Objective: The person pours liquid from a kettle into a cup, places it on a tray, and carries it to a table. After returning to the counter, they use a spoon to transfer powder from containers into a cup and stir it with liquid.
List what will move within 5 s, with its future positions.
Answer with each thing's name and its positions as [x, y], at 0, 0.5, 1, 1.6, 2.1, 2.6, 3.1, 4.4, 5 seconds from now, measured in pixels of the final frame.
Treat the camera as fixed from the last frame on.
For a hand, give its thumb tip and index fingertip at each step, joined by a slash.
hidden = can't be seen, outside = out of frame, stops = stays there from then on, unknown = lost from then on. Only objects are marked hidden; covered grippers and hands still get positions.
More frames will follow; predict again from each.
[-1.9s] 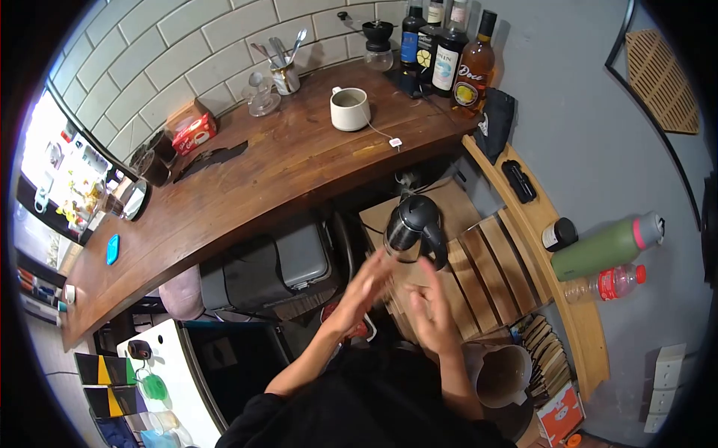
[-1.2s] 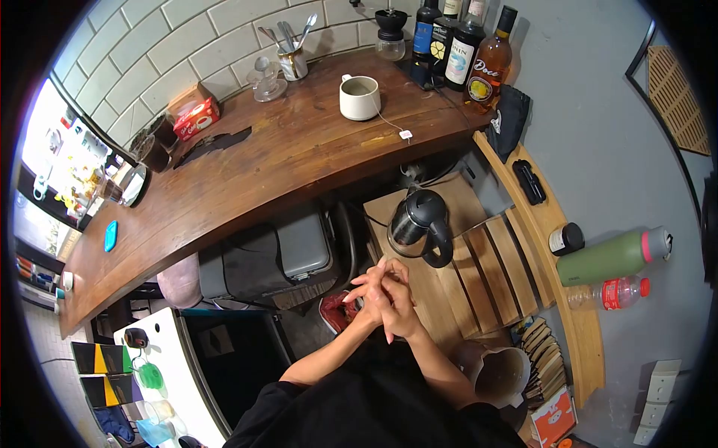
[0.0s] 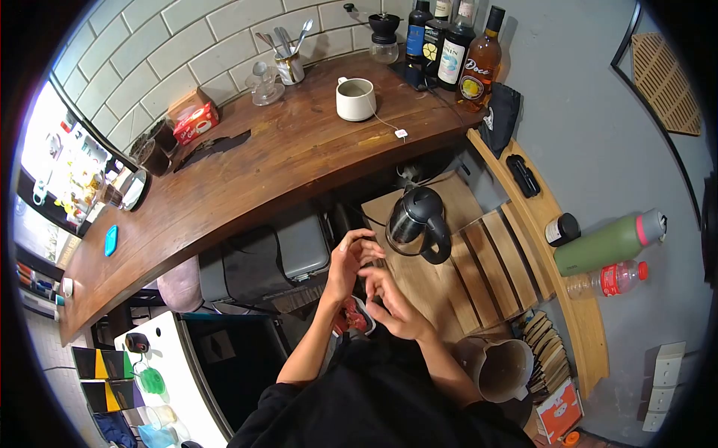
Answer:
left hand: [351, 238]/[382, 244] [370, 240]/[403, 260] [411, 217]/[399, 198] [414, 230]/[396, 203] [419, 252]/[396, 206] [325, 296]/[321, 281] [223, 423]/[220, 409] outside/[203, 444] [193, 447]/[199, 443]
right hand: [362, 305]/[365, 265] [365, 301]/[373, 269] [435, 242]/[445, 230] [436, 242]/[445, 237] [435, 242]/[450, 231] [418, 246]/[424, 241] [224, 397]/[226, 396] [139, 375]/[130, 367] [141, 376]/[132, 364]

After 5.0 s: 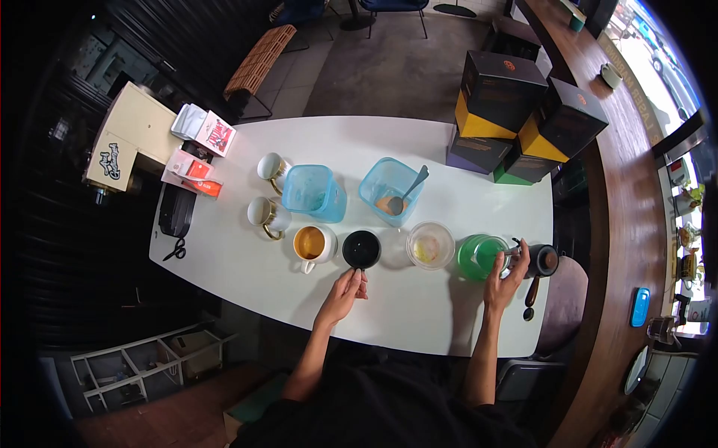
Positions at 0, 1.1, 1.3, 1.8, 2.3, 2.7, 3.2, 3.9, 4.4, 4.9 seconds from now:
black cup: [360, 250] [361, 257] [362, 257] [361, 257] [365, 254] [365, 254] [368, 253] [367, 253] [375, 264] [382, 276]
left hand: [359, 269]/[365, 281] [357, 273]/[362, 285] [357, 275]/[361, 285] [358, 281]/[359, 285] [358, 276]/[357, 282] [358, 276]/[358, 283] [359, 275]/[358, 281] [359, 273]/[355, 280] [359, 279]/[356, 282] [365, 287]/[356, 290]
right hand: [500, 250]/[522, 238] [577, 376]/[606, 362] [552, 322]/[557, 316] [543, 307]/[553, 304] [534, 291]/[541, 291] [525, 283]/[529, 291] [514, 282]/[519, 276] [505, 259]/[519, 252] [501, 268]/[498, 275] [499, 268]/[492, 277]

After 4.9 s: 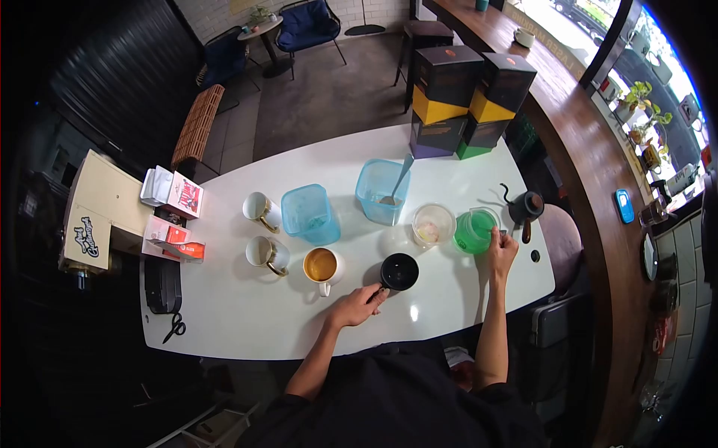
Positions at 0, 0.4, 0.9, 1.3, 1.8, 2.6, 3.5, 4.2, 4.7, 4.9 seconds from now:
black cup: [398, 272] [402, 273] [406, 269] [408, 267] [409, 267] [410, 267] [419, 268] stops
glass pitcher of green liquid: [476, 231] [476, 237] [475, 250] [475, 254] [475, 254] [476, 262] [459, 281] [456, 277] stops
left hand: [388, 288]/[377, 298] [391, 290]/[381, 298] [396, 287]/[388, 295] [399, 288]/[392, 294] [400, 288]/[392, 294] [400, 287]/[392, 292] [408, 287]/[400, 292] stops
right hand: [495, 224]/[492, 237] [496, 231]/[496, 250] [496, 243]/[493, 264] [495, 247]/[496, 270] [496, 249]/[493, 264] [497, 255]/[496, 278] [475, 271]/[488, 288] [467, 266]/[484, 280] stops

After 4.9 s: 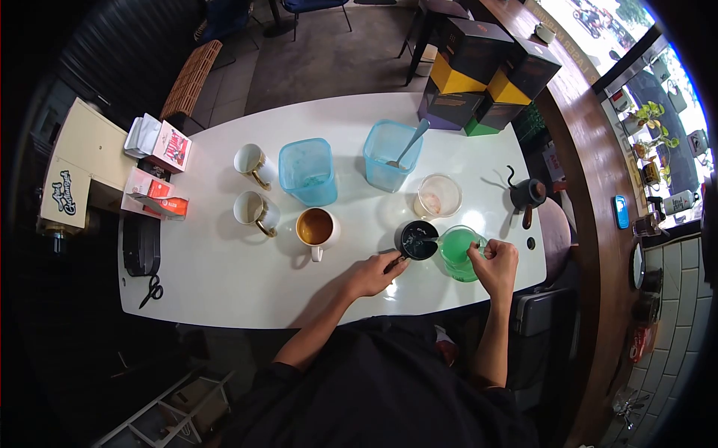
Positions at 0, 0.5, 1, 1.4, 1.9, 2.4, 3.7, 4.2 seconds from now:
black cup: [418, 240] [418, 240] [419, 240] [418, 240] [416, 240] [406, 242] stops
glass pitcher of green liquid: [461, 252] [464, 254] [464, 255] [456, 255] [464, 248] [466, 234] stops
left hand: [406, 261]/[397, 262] [405, 261]/[396, 263] [406, 261]/[397, 261] [405, 262]/[397, 262] [401, 257]/[393, 262] [385, 251]/[381, 251] [379, 244]/[380, 246] [377, 245]/[382, 233]
right hand: [473, 242]/[490, 258] [477, 243]/[497, 260] [478, 244]/[498, 262] [470, 248]/[485, 264] [485, 242]/[488, 262] [486, 231]/[482, 243] [451, 248]/[452, 266] [422, 245]/[425, 255]

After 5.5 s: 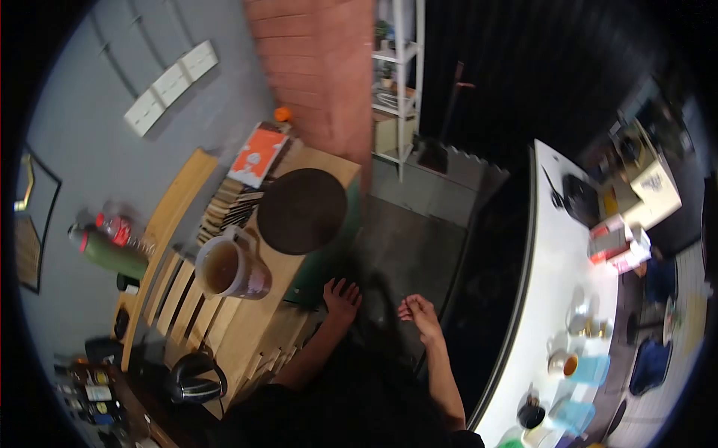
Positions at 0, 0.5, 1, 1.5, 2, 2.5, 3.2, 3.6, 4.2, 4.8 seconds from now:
black cup: [531, 414] [531, 414] [531, 414] [531, 414] [531, 414] [531, 414] [532, 415] [532, 389] [510, 280] [481, 189]
round dark brown tray: [302, 211] [296, 209] [314, 214] [466, 267] [500, 361] [504, 364] [506, 365] [511, 355] [504, 270] [484, 170]
left hand: [331, 275]/[343, 273] [289, 259]/[302, 258] [289, 244]/[300, 237] [396, 242]/[420, 250] [465, 300]/[477, 317] [470, 312]/[479, 326] [463, 326]/[472, 333] [462, 319]/[470, 324] [440, 252]/[450, 256] [427, 173]/[433, 174]
right hand: [409, 294]/[403, 300] [333, 229]/[336, 231] [356, 237]/[358, 229] [467, 327]/[479, 312] [492, 416]/[482, 410] [522, 411]/[545, 428] [526, 408]/[547, 419] [520, 383]/[551, 385] [495, 283]/[529, 270] [541, 194]/[543, 196]

